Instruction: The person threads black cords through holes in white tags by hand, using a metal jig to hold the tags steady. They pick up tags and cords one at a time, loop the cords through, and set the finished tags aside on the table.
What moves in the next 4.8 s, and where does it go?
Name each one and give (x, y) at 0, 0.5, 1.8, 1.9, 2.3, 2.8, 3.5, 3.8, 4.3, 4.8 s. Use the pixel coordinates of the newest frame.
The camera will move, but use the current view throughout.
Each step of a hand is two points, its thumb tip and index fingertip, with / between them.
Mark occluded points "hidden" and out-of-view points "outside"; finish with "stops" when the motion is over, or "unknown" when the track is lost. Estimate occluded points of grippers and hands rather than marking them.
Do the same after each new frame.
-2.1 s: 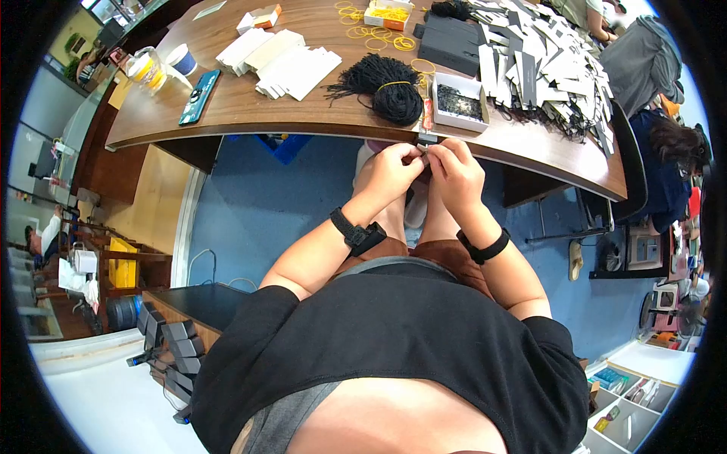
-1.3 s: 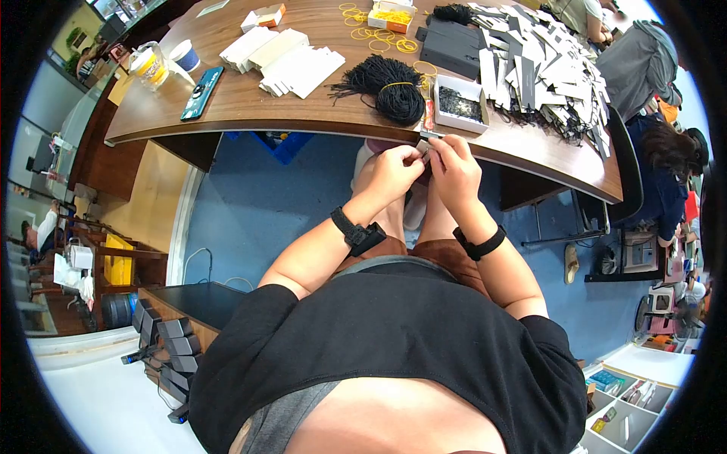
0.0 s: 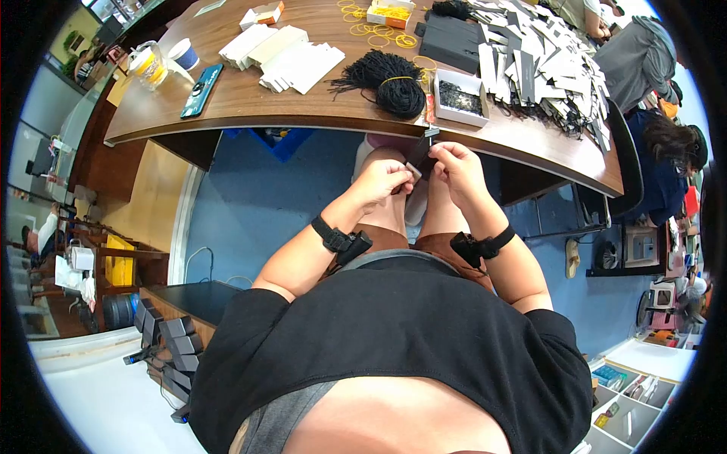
white and black paper tag: (420, 157) (418, 172) (440, 159) (494, 98) hidden hidden hidden hidden hidden hidden
white and black paper tag: hidden hidden hidden hidden (299, 67) (422, 168) (419, 154) (427, 145) stops
thin black cord: hidden hidden hidden hidden hidden hidden hidden (408, 110) (405, 169) (420, 185)
left hand: (410, 173)/(412, 181) (401, 157)/(404, 162) (409, 146)/(409, 134) (357, 93)/(350, 85) (322, 81)/(310, 75) (414, 168)/(414, 162) (415, 149)/(410, 149) (405, 148)/(404, 147) (402, 124)/(419, 133) (426, 158)/(435, 172)
right hand: (436, 148)/(435, 149) (421, 170)/(409, 147) (479, 152)/(477, 150) (531, 97)/(527, 95) (508, 83)/(515, 71) (424, 172)/(422, 171) (428, 128)/(435, 129) (415, 111)/(414, 108) (414, 192)/(418, 188) (435, 167)/(437, 161)

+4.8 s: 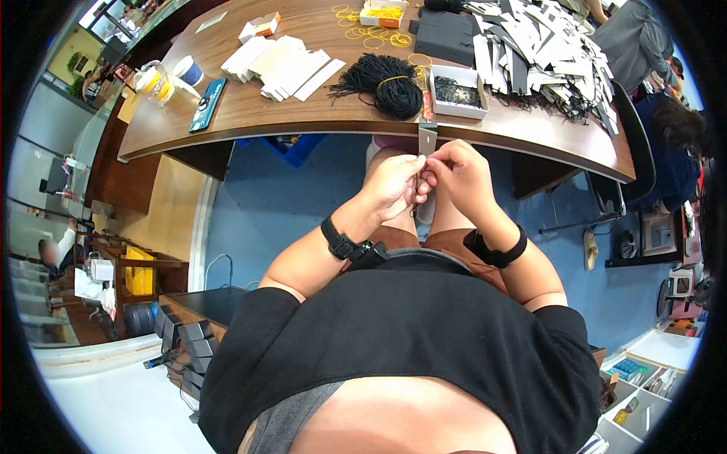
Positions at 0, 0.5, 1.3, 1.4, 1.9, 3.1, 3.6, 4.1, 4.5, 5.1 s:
thin black cord: (418, 182) (431, 170) (444, 155) (444, 159) (432, 148) (407, 147) (411, 143) (407, 139) stops
small black safety pin: hidden hidden hidden hidden hidden hidden (470, 84) (453, 107) (430, 128) (421, 130)
left hand: (422, 155)/(432, 168) (432, 163)/(435, 178) (436, 184)/(444, 197) (434, 188)/(443, 196) (436, 159)/(448, 151) (419, 145)/(423, 145) (419, 145)/(422, 145) (420, 140)/(421, 138) (420, 144)/(423, 140) (412, 141)/(414, 137)
right hand: (433, 163)/(434, 157) (449, 152)/(417, 172) (458, 130)/(435, 132) (458, 134)/(440, 138) (440, 153)/(427, 149) (466, 94)/(467, 94) (471, 77)/(471, 81) (458, 108)/(458, 117) (438, 121)/(440, 130) (423, 134)/(422, 129)

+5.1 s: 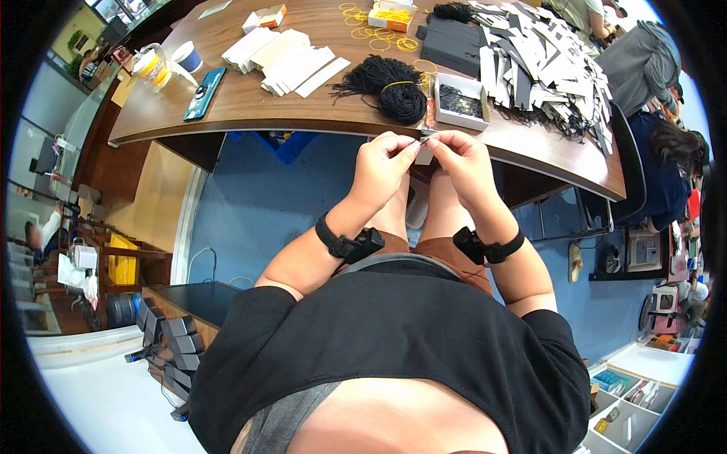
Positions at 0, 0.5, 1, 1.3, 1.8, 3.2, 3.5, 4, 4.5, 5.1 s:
thin black cord: (413, 144) (422, 152) (424, 157) (426, 156) (424, 154) (414, 193) (428, 185) (438, 169) (435, 190) (451, 191)
small black safety pin: (426, 138) (424, 150) (431, 154) (433, 156) (434, 150) hidden hidden hidden hidden hidden
left hand: (416, 149)/(418, 145) (423, 159)/(429, 160) (425, 161)/(430, 168) (428, 161)/(435, 170) (426, 155)/(430, 165) (410, 160)/(412, 170) (431, 173)/(430, 179) (438, 173)/(437, 172) (436, 179)/(435, 182) (451, 191)/(455, 189)
right hand: (429, 142)/(427, 137) (428, 150)/(428, 147) (440, 160)/(434, 143) (440, 159)/(441, 149) (440, 158)/(442, 139) (456, 209)/(460, 199) (449, 189)/(460, 189) (456, 170)/(458, 167) (457, 187)/(462, 185) (457, 196)/(454, 196)

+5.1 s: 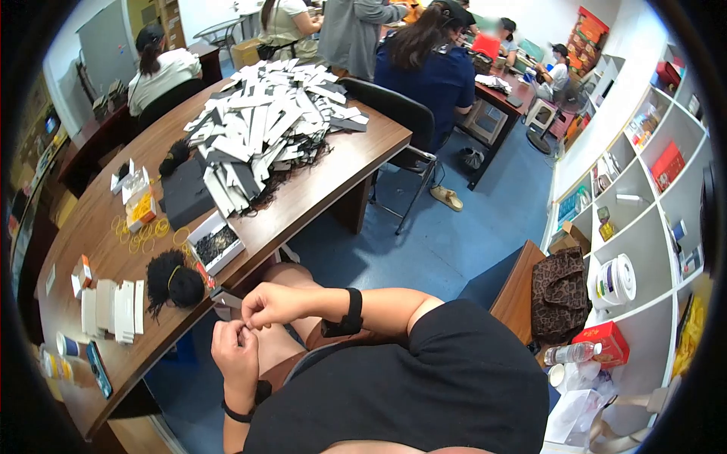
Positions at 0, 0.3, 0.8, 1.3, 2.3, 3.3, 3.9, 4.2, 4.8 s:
thin black cord: (245, 329) (230, 326) (224, 328) (224, 323) (233, 344) (220, 315) (231, 313) stops
small black safety pin: hidden hidden (228, 322) (226, 318) (226, 319) (222, 311) (233, 309) (239, 304) (246, 298)
left hand: (247, 328)/(244, 327) (235, 328)/(230, 324) (229, 328)/(229, 324) (230, 324)/(230, 320) (221, 322)/(224, 322) (224, 315)/(226, 312) (232, 318)/(233, 314) (231, 317)/(232, 313) (222, 318)/(226, 319)
right hand: (252, 328)/(253, 328) (237, 317)/(239, 321) (231, 318)/(236, 327) (228, 315)/(240, 325) (227, 322)/(226, 317) (230, 314)/(225, 307) (235, 308)/(236, 307) (240, 303)/(242, 301) (249, 292)/(249, 296)

